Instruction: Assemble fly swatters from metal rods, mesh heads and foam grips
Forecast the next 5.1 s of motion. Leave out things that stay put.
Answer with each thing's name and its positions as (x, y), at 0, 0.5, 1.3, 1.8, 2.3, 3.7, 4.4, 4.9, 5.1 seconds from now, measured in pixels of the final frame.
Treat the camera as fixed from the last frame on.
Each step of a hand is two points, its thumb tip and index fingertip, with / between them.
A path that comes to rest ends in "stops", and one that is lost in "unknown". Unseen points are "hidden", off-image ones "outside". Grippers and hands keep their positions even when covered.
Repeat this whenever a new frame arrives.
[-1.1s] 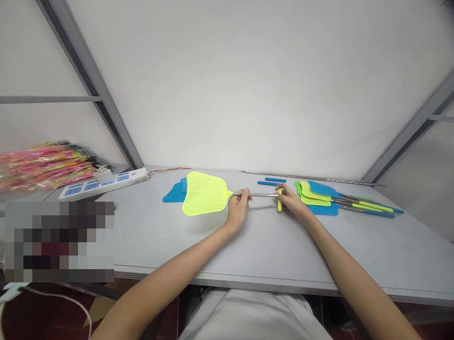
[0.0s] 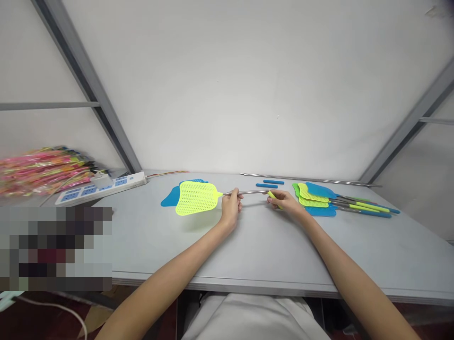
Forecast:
yellow mesh swatter head on metal rod: (207, 196) (207, 194) (206, 184) (218, 185) (218, 185) (215, 175) (232, 177) (233, 180) (235, 178)
yellow foam grip: (275, 199) (275, 201) (274, 209) (271, 213) (270, 213) (243, 219) (252, 215) stops
left hand: (238, 190)/(241, 199) (240, 191)/(246, 193) (240, 193)/(245, 197) (245, 194)/(250, 201) (250, 193)/(255, 201) (214, 174)/(223, 182) (233, 178)/(240, 187) (236, 183)/(243, 190) (236, 182)/(244, 189)
right hand: (270, 200)/(265, 195) (272, 198)/(269, 195) (271, 206)/(266, 205) (268, 209)/(262, 207) (264, 207)/(259, 203) (244, 213)/(241, 226) (251, 209)/(252, 222) stops

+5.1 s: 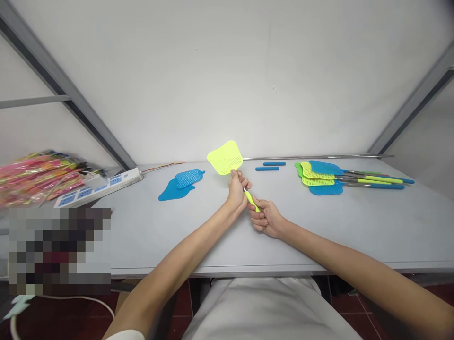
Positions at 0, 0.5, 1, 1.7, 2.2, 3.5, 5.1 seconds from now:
yellow mesh swatter head on metal rod: (229, 164) (224, 160) (214, 154) (228, 160) (240, 162) (265, 188) (323, 171)
yellow foam grip: (253, 201) (250, 197) (254, 191) (274, 176) (289, 168) (301, 165) (376, 175)
left hand: (232, 168)/(240, 175) (228, 163)/(237, 169) (220, 160)/(227, 161) (198, 161)/(206, 160) (213, 161)/(216, 163) (247, 173)/(249, 180) (256, 186)/(262, 194)
right hand: (251, 196)/(254, 208) (249, 192)/(252, 204) (254, 186)/(249, 194) (281, 167)/(275, 174) (304, 157)/(292, 165) (301, 163)/(297, 166) (343, 170)/(349, 171)

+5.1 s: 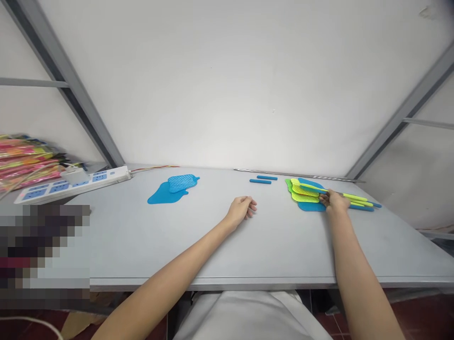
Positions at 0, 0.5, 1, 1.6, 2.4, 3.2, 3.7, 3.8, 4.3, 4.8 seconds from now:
long metal rod: (297, 175) (297, 175) (297, 175) (295, 174) (297, 175) (293, 165) (275, 192) (273, 193) (273, 198) (274, 201)
left hand: (251, 198)/(257, 205) (253, 198)/(258, 206) (253, 199)/(257, 209) (254, 200)/(258, 211) (251, 197)/(255, 211) (249, 189)/(256, 197) (238, 192)/(237, 197) (240, 196)/(237, 200) (239, 201)/(237, 204) (237, 205)/(237, 207)
right hand: (327, 191)/(332, 191) (340, 189)/(338, 184) (285, 169)/(283, 168) (277, 175)/(277, 174) (281, 177)/(279, 176) (281, 165)/(277, 163) (259, 189)/(257, 195) (256, 190)/(255, 197) (253, 195)/(254, 203) (249, 198)/(255, 208)

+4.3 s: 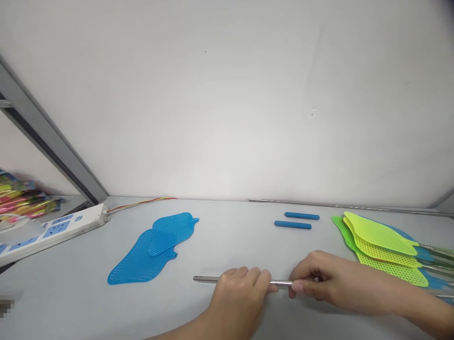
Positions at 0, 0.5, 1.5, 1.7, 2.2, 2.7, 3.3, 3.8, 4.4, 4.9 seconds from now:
long metal rod: (339, 288) (340, 293) (354, 266) (354, 266) (351, 266) (349, 259) (349, 268) (346, 272) (353, 261) (361, 245)
left hand: (265, 281)/(262, 292) (262, 287)/(263, 296) (257, 257)/(249, 261) (258, 257)/(250, 258) (257, 257)/(247, 262) (253, 247)/(242, 254) (260, 263)/(248, 268) (262, 262)/(249, 271) (254, 258)/(265, 253) (247, 255)/(268, 241)
right hand: (297, 283)/(298, 294) (289, 290)/(302, 312) (315, 267)/(315, 273) (312, 266)/(313, 277) (303, 261)/(307, 279) (300, 255)/(300, 269) (300, 265)/(303, 280) (295, 267)/(298, 284) (309, 255)/(309, 267) (317, 240)/(317, 257)

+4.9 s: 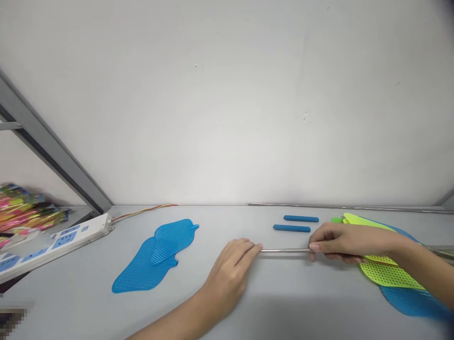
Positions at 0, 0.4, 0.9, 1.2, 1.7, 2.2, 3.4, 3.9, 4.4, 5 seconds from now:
long metal rod: (358, 249) (366, 244) (364, 240) (365, 240) (365, 239) (366, 237) (369, 252) (374, 264) (369, 272) (369, 275)
left hand: (246, 262)/(265, 247) (241, 245)/(247, 242) (241, 243)/(247, 243) (235, 243)/(241, 259) (240, 249)/(240, 262) (241, 245)/(236, 262) (238, 242)/(241, 264) (252, 250)/(246, 272) (254, 256)/(246, 277) (256, 261)/(247, 281)
right hand: (314, 245)/(316, 262) (322, 237)/(325, 255) (327, 233)/(330, 252) (327, 234)/(329, 253) (327, 237)/(330, 255) (319, 237)/(319, 251) (314, 244)/(313, 261) (321, 262)/(314, 273) (316, 266)/(306, 277) (313, 271)/(305, 277)

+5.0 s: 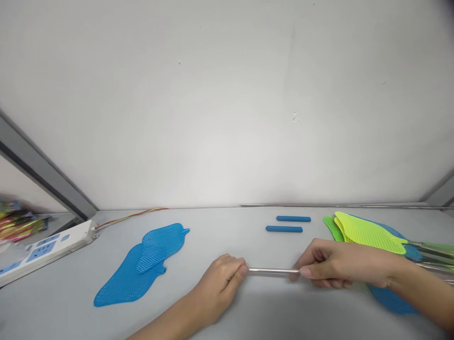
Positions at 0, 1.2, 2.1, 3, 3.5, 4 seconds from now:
long metal rod: (358, 277) (350, 289) (343, 278) (341, 240) (340, 241) (346, 253)
left hand: (247, 266)/(238, 287) (255, 283)/(245, 306) (248, 262)/(239, 289) (234, 242)/(236, 265) (241, 251)/(239, 279) (248, 264)/(240, 293)
right hand: (304, 274)/(296, 281) (296, 289)/(299, 297) (294, 270)/(295, 282) (296, 278)/(276, 263) (290, 236)/(272, 253) (291, 248)/(288, 300)

